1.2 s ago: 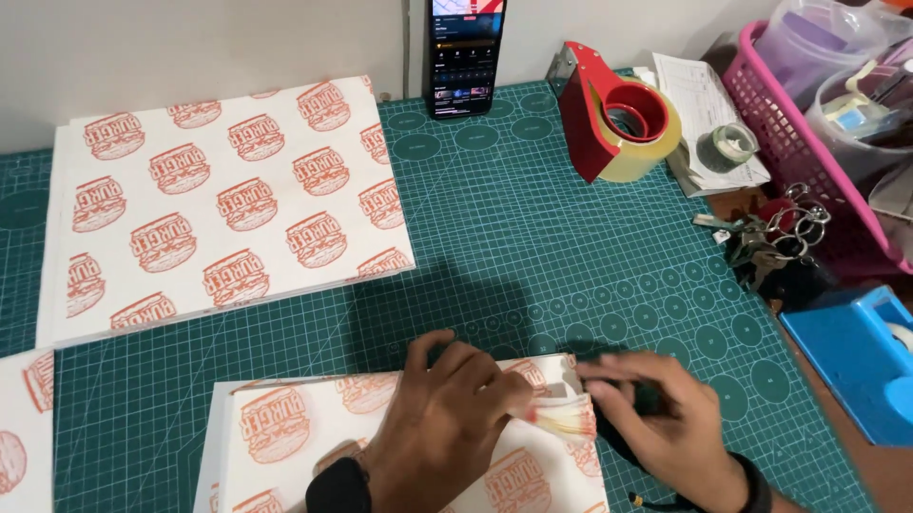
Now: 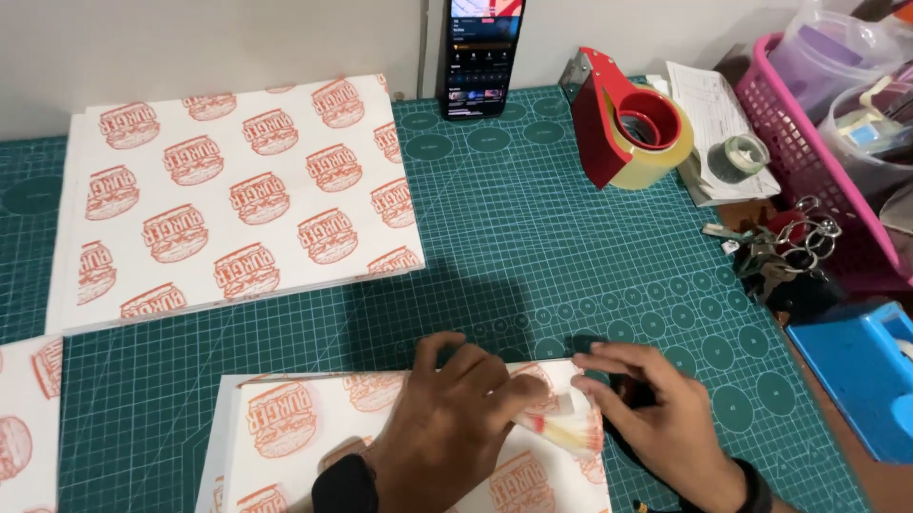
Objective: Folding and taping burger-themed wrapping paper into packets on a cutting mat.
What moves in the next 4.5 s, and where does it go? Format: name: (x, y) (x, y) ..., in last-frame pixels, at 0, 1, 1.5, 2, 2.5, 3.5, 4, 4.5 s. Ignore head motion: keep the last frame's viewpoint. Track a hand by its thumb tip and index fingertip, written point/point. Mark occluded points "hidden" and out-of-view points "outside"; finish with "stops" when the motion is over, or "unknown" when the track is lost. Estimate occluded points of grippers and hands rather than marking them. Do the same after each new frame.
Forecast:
left hand: (501, 398)/(537, 396) (500, 395)/(530, 408) (509, 392)/(521, 415) (504, 393)/(537, 392) (505, 397)/(528, 412) (511, 399)/(526, 416) (505, 400)/(532, 420) (502, 391)/(535, 394)
right hand: (585, 393)/(599, 353) (596, 405)/(605, 388) (580, 395)/(586, 376) (579, 395)/(590, 364) (599, 402)/(609, 374) (578, 409)/(589, 388) (576, 397)/(588, 367) (576, 396)/(594, 367)

